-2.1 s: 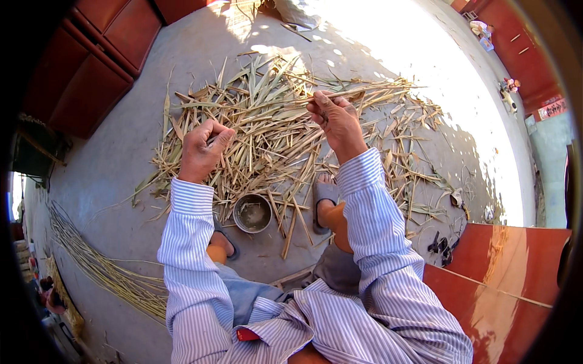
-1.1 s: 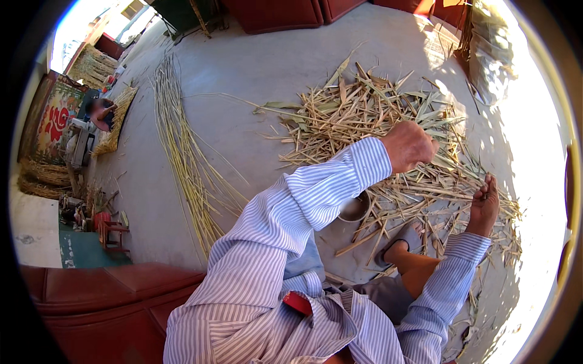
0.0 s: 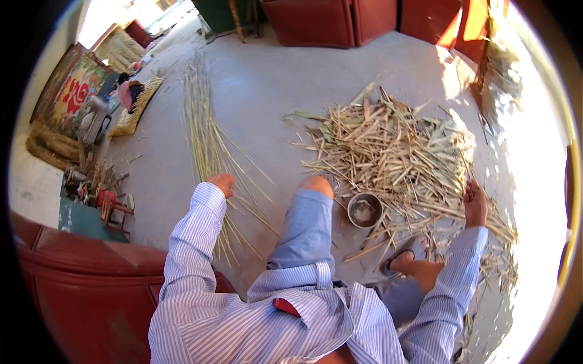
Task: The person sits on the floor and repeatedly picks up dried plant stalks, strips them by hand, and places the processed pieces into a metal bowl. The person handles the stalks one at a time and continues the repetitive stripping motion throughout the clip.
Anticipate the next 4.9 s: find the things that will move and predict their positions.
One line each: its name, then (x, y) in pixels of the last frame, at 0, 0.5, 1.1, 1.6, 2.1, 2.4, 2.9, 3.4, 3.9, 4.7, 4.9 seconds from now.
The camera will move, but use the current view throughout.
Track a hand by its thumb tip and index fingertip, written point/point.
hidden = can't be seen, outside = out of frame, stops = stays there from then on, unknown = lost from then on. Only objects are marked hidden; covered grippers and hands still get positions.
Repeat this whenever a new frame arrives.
long dried reed stalk: hidden (466, 211) (466, 214) (474, 221) (463, 199) (440, 162) (439, 160) (440, 151) (433, 153) (444, 150) (425, 135)
left hand: (232, 195)/(228, 187) (372, 190)/(369, 182) (351, 222)/(356, 220) (395, 197)/(396, 192) (395, 162)/(395, 159) (371, 118)/(374, 120) (401, 129)/(395, 123) (407, 123)/(405, 117) (415, 144)/(407, 132) (436, 131)/(437, 128) (437, 100)/(430, 86)
right hand: (475, 182)/(473, 179) (419, 207)/(418, 209) (442, 215)/(437, 215) (458, 221)/(455, 217) (429, 177)/(427, 177) (450, 165)/(446, 167) (462, 168)/(457, 168) (460, 167)/(455, 164) (456, 166)/(449, 165) (465, 170)/(459, 169) (463, 168)/(458, 167)

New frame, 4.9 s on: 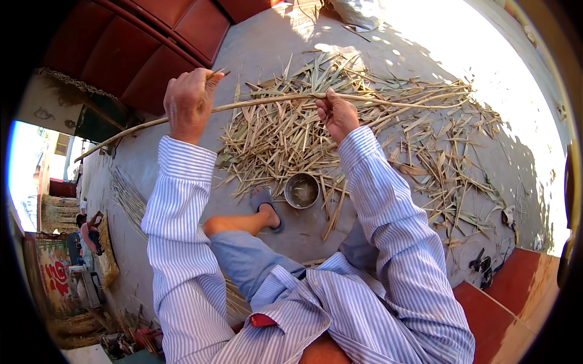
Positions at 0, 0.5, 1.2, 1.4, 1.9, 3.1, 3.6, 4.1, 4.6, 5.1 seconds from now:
long dried reed stalk: (271, 99) (283, 98) (289, 93) (285, 95) (270, 97) (327, 98) (318, 98) (325, 94) (312, 92) (323, 87)
left hand: (224, 78)/(210, 76) (269, 104)/(257, 104) (246, 100)/(234, 100) (238, 101)/(227, 101) (233, 70)/(232, 75) (285, 96)/(275, 95) (263, 100)/(252, 99) (231, 100)/(221, 97) (293, 97)/(286, 88) (284, 90)/(278, 88)
right hand: (330, 90)/(326, 94) (332, 91)/(326, 95) (368, 89)/(359, 93) (353, 91)/(347, 95) (336, 93)/(331, 99) (347, 92)/(337, 96) (337, 93)/(326, 98) (352, 88)/(343, 91) (361, 89)/(351, 91) (370, 84)/(360, 87)

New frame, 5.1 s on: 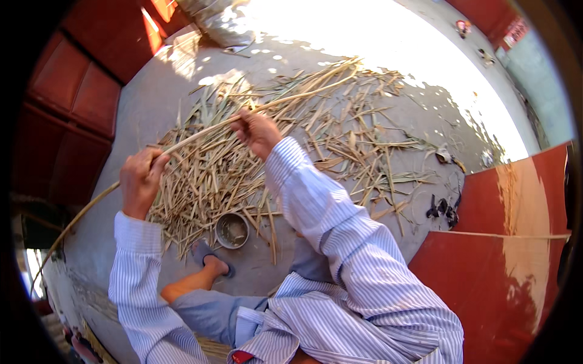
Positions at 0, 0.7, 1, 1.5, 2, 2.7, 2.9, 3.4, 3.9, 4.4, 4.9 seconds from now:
long dried reed stalk: (199, 136) (206, 136) (209, 131) (201, 138) (196, 143) (229, 104) (226, 110) (205, 135) (199, 151) (192, 149) (195, 155)
left hand: (163, 157)/(158, 157) (157, 166)/(150, 169) (157, 164)/(156, 165) (169, 155)/(164, 163) (167, 162)/(164, 164) (170, 178)/(166, 190) (174, 179)/(170, 189) (151, 194)/(147, 198) (166, 189)/(161, 189) (166, 178)/(163, 178) (183, 172)/(184, 172)
right hand: (244, 109)/(237, 116) (233, 113)/(226, 120) (234, 114)/(228, 120) (232, 116)/(225, 121) (239, 109)/(231, 116) (214, 116)/(208, 118) (216, 113)/(213, 117) (240, 100)/(238, 105) (247, 99)/(246, 105) (274, 86)/(271, 89) (208, 130)/(208, 132)

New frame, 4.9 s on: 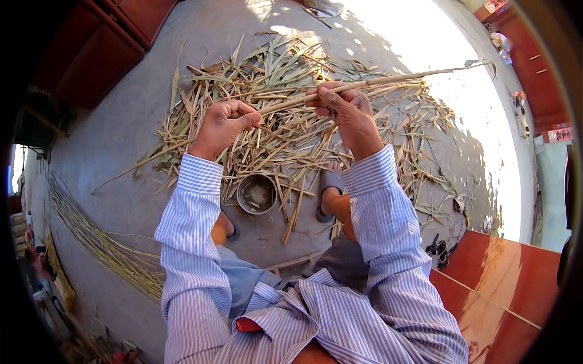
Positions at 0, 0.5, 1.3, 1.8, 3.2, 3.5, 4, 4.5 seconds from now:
long dried reed stalk: (287, 105) (280, 113) (284, 92) (295, 85) (268, 92) (265, 93) (264, 95) (260, 84)
left hand: (258, 116)/(256, 116) (175, 98)/(176, 100) (191, 116)/(190, 118) (226, 101)/(220, 98) (228, 91)/(224, 84) (215, 87)/(201, 81) (236, 110)/(222, 105) (208, 99)/(200, 94)
right hand: (324, 87)/(318, 88) (332, 89)/(324, 89) (339, 80)/(329, 82) (313, 76)/(301, 81) (341, 80)/(332, 83) (345, 79)/(335, 82) (344, 77)/(334, 79) (353, 79)/(343, 80)

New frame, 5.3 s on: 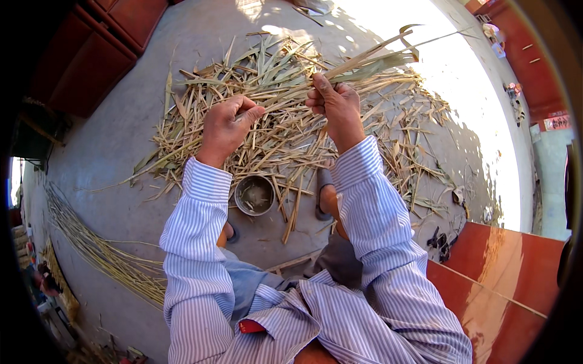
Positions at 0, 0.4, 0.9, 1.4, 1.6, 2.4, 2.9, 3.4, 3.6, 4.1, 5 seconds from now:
long dried reed stalk: (284, 96) (284, 85) (291, 77) (283, 101) (282, 103) (266, 94) (266, 95) (258, 102) (266, 102) (268, 111) (283, 115)
left hand: (263, 110)/(253, 110) (246, 104)/(239, 107) (242, 107)/(233, 108) (256, 117)/(253, 116) (236, 106)/(234, 109) (207, 115)/(201, 113) (260, 105)/(254, 97) (187, 76)/(173, 73) (239, 113)/(228, 108) (268, 117)/(264, 115) (156, 98)/(162, 102)
right hand: (318, 75)/(314, 85) (321, 77)/(309, 83) (367, 82)/(359, 83) (314, 78)/(308, 81) (312, 78)/(305, 81) (329, 73)/(321, 79) (304, 83)/(296, 89) (316, 82)/(311, 84) (305, 82)/(301, 86) (307, 84)/(301, 87) (324, 88)/(319, 90)

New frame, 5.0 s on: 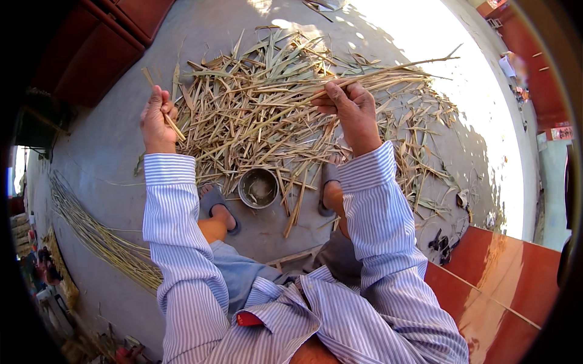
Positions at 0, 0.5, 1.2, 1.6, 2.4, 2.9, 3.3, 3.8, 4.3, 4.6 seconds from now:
long dried reed stalk: (287, 109) (256, 99) (253, 101) (238, 108) (257, 106) (255, 107) (227, 137) (223, 139) (228, 116) (213, 133)
left hand: (161, 89)/(167, 93) (240, 112)/(229, 110) (238, 111)/(230, 110) (222, 120)/(216, 119) (200, 79)/(194, 80) (263, 108)/(258, 109) (285, 102)/(282, 100) (283, 84)/(283, 85) (209, 86)/(197, 84) (275, 103)/(273, 101)
right hand: (329, 83)/(324, 85) (330, 70)/(325, 77) (321, 74)/(317, 66) (321, 68)/(316, 70) (308, 73)/(308, 78) (314, 68)/(310, 74) (309, 75)/(304, 80) (322, 78)/(313, 85) (351, 73)/(340, 78) (351, 71)/(342, 77)

